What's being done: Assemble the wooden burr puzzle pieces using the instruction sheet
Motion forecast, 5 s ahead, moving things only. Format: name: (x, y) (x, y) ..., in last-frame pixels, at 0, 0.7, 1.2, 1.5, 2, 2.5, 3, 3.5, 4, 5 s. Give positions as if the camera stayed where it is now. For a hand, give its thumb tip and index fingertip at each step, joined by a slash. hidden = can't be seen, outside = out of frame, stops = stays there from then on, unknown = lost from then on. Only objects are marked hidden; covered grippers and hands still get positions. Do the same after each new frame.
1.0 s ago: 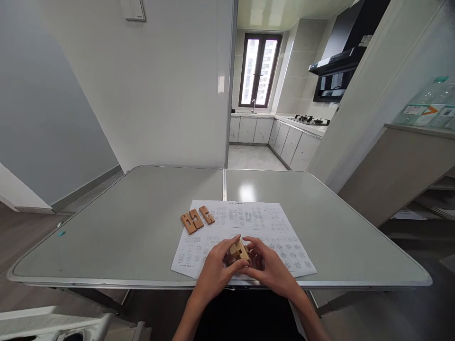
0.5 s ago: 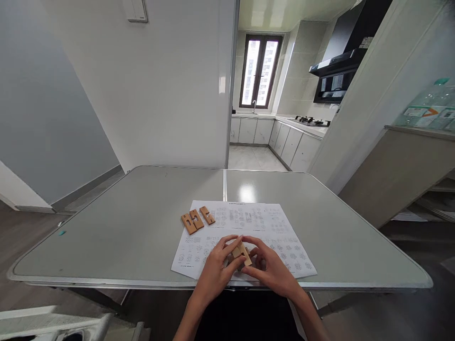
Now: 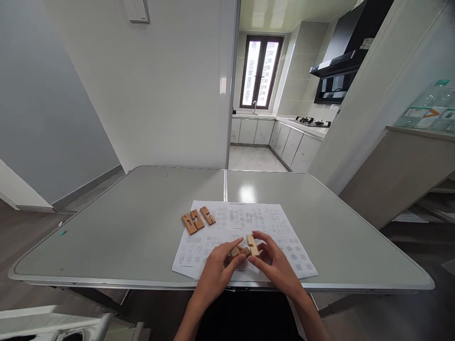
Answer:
pale notched wooden bar: (252, 245) (247, 249) (243, 245) stops
pale notched wooden bar: (235, 252) (234, 252) (234, 250) (238, 255) (243, 263) (245, 269) (243, 256) (245, 264) (246, 268) (249, 272)
pale notched wooden bar: (244, 252) (224, 247) (245, 252) (249, 252) (252, 251) stops
left hand: (245, 255)/(245, 237) (229, 240)/(230, 231) (239, 251)/(241, 236) (245, 259)/(239, 241) (250, 269)/(249, 255) (251, 275)/(253, 263) (246, 263)/(244, 251) (253, 276)/(248, 264) (256, 283)/(250, 271) (255, 283)/(252, 277)
right hand: (249, 255)/(251, 234) (244, 260)/(245, 237) (248, 256)/(242, 249) (249, 254)/(247, 259) (250, 249)/(256, 260) (251, 252)/(253, 259) (253, 251)/(255, 255) (251, 252)/(258, 259) (251, 253)/(258, 259) (254, 255)/(243, 250)

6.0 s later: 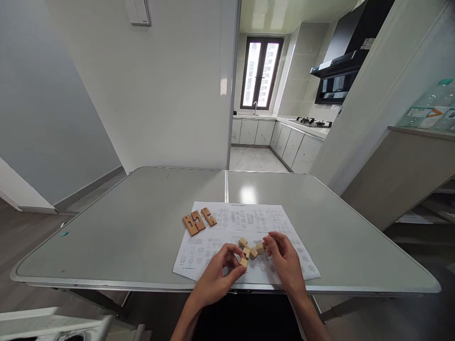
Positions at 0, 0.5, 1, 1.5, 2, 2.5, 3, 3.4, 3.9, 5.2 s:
pale notched wooden bar: (247, 247) (247, 247) (244, 250) (244, 255) (191, 241) (184, 232) stops
pale notched wooden bar: (245, 258) (237, 254) (236, 253) (238, 257) (185, 246) (178, 237) (180, 245) (181, 242) stops
pale notched wooden bar: (261, 247) (254, 237) (247, 242) (249, 251) (196, 237) (189, 229) stops
left hand: (246, 266)/(245, 257) (244, 259)/(240, 248) (244, 265)/(238, 243) (251, 262)/(245, 243) (201, 240)/(192, 228) (192, 234)/(183, 224) (174, 234)/(167, 227) (187, 245)/(175, 228) (186, 244)/(175, 230) (180, 242)/(175, 250)
right hand: (268, 236)/(268, 235) (261, 242)/(257, 233) (252, 252)/(246, 239) (255, 248)/(248, 240) (255, 248)/(249, 240) (254, 247)/(249, 240) (254, 248)/(249, 242) (254, 248)/(248, 243) (254, 248)/(248, 245) (254, 248)/(248, 247)

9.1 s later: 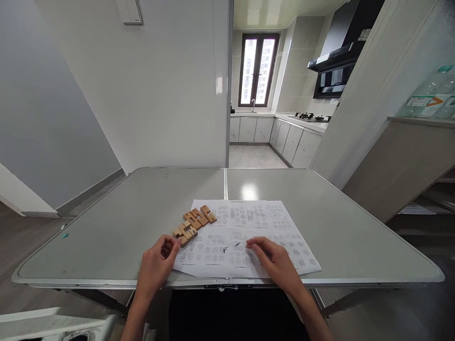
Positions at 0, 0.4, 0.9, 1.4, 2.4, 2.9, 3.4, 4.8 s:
brown slotted wooden plate: (192, 221) (192, 221) (192, 221) (192, 221) (192, 221) (192, 221) hidden (218, 225)
brown notched wooden plate: (200, 217) (200, 217) (200, 217) (200, 217) (200, 217) (200, 217) (202, 218) (225, 221)
brown notched wooden plate: (208, 214) (208, 214) (208, 214) (208, 214) (208, 214) (208, 214) (209, 215) (233, 222)
left hand: (181, 239)/(176, 248) (181, 240)/(176, 249) (181, 239)/(177, 249) (183, 238)/(178, 247) (182, 240)/(178, 249) (181, 239)/(177, 246) (210, 225)/(198, 208) (239, 240)/(235, 221)

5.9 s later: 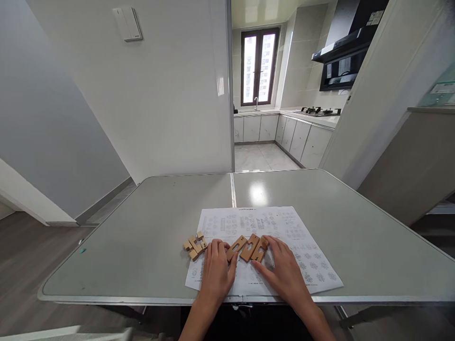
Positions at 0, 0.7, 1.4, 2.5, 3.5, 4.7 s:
brown slotted wooden plate: (236, 248) (239, 243) (244, 245) (250, 247) stops
brown notched wooden plate: (260, 250) (272, 243) (263, 245) (259, 257) stops
left hand: (233, 253)/(231, 251) (238, 247)/(238, 255) (242, 251)/(246, 256) (251, 261)/(251, 241) (251, 257)/(252, 245) (253, 258)/(253, 246)
right hand: (256, 259)/(261, 237) (271, 255)/(277, 231) (271, 253)/(268, 243) (267, 261)/(264, 263) stops

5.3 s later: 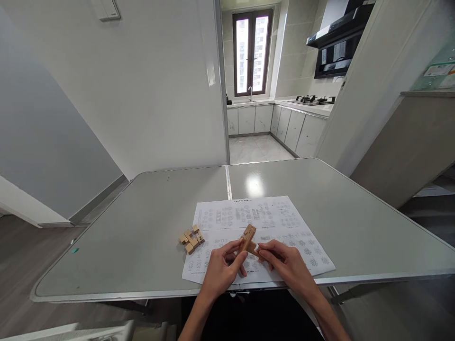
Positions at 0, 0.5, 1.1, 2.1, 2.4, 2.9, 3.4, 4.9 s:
left hand: (249, 250)/(248, 239) (256, 255)/(257, 248) (256, 257)/(255, 253) (250, 248)/(247, 266) (251, 250)/(250, 266) (253, 251)/(253, 264) stops

